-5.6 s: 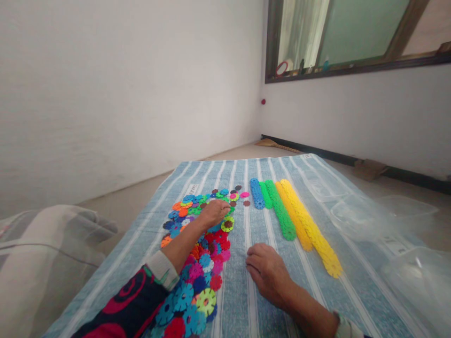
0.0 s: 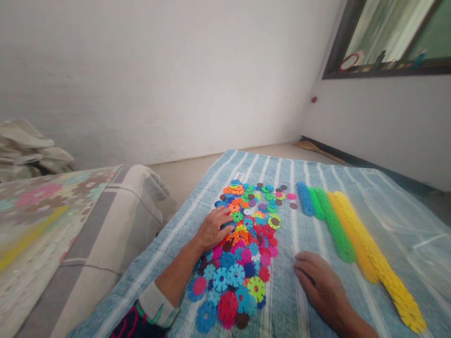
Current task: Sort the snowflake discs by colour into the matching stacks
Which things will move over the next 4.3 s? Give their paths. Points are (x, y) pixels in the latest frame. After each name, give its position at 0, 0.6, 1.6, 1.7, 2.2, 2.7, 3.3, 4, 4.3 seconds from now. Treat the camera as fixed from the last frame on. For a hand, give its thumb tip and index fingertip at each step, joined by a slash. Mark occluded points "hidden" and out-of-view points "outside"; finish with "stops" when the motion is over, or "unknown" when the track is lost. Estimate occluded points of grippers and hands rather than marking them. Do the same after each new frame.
pile of mixed-colour snowflake discs: (242, 244) (232, 249) (239, 242) (240, 241) (239, 239) (237, 239) (239, 243) (237, 244) (229, 247)
right hand: (300, 272)/(294, 270) (239, 242)/(234, 230) (260, 233)/(254, 226) (267, 230)/(262, 224) (253, 246)/(249, 244) (245, 268)/(237, 268) (254, 261)/(251, 254) (250, 252)/(248, 245) (236, 258)/(234, 245)

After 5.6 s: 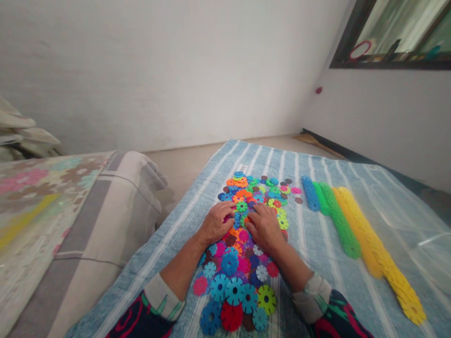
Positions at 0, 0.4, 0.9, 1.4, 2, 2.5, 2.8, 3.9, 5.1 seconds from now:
pile of mixed-colour snowflake discs: (241, 239) (240, 239) (242, 238) (250, 234) (250, 234) (250, 234) (250, 234) (250, 234) (243, 231)
small yellow snowflake disc: hidden hidden hidden (243, 215) (243, 219) (244, 219) (265, 223) (363, 243) hidden
right hand: (246, 222)/(247, 221) (246, 225)/(246, 218) (250, 224)/(246, 223) (247, 218)/(244, 219) (242, 221)/(245, 223) (251, 222)/(245, 229) (255, 218)/(245, 215) (357, 240)/(346, 240) (246, 213)/(248, 212)

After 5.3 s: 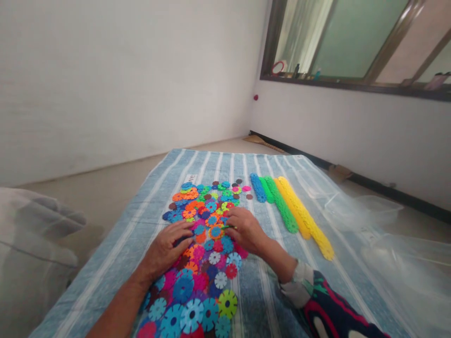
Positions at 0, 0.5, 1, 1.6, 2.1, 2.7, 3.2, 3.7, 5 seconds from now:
pile of mixed-colour snowflake discs: (202, 247) (202, 247) (202, 247) (202, 247) (196, 254) (195, 257) (197, 257) (196, 251) (200, 243)
left hand: (193, 241)/(193, 238) (192, 240)/(192, 236) (192, 241)/(193, 237) (190, 242)/(193, 240) (189, 243)/(193, 239) (179, 240)/(186, 229) (174, 234)/(182, 227) stops
right hand: (224, 230)/(225, 232) (296, 227)/(296, 234) (296, 228)/(291, 225) (238, 218)/(236, 219) (198, 238)/(199, 230) (215, 240)/(215, 244) (229, 227)/(224, 226) (213, 244)/(212, 246) (219, 199)/(221, 197)

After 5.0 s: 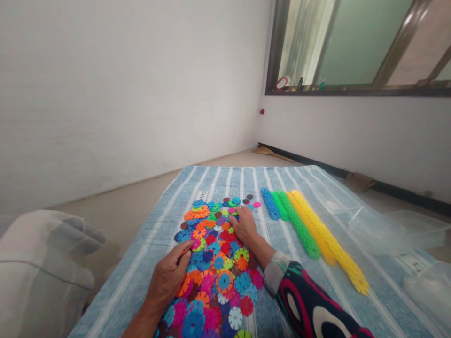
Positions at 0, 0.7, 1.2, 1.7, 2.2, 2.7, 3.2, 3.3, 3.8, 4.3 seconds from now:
pile of mixed-colour snowflake discs: (214, 266) (214, 268) (215, 269) (214, 276) (212, 287) stops
left hand: (189, 253)/(193, 245) (190, 254)/(193, 246) (191, 254)/(195, 246) (191, 254)/(196, 246) (192, 252)/(196, 246) (196, 255)/(199, 247) (199, 255)/(200, 250) (200, 253)/(201, 249) (246, 254)/(244, 250) (246, 259)/(245, 257)
right hand: (231, 216)/(233, 214) (239, 202)/(243, 201) (236, 209)/(233, 210) (239, 229)/(232, 225) (257, 244)/(251, 241) (259, 261)/(252, 259) (261, 268)/(254, 267) stops

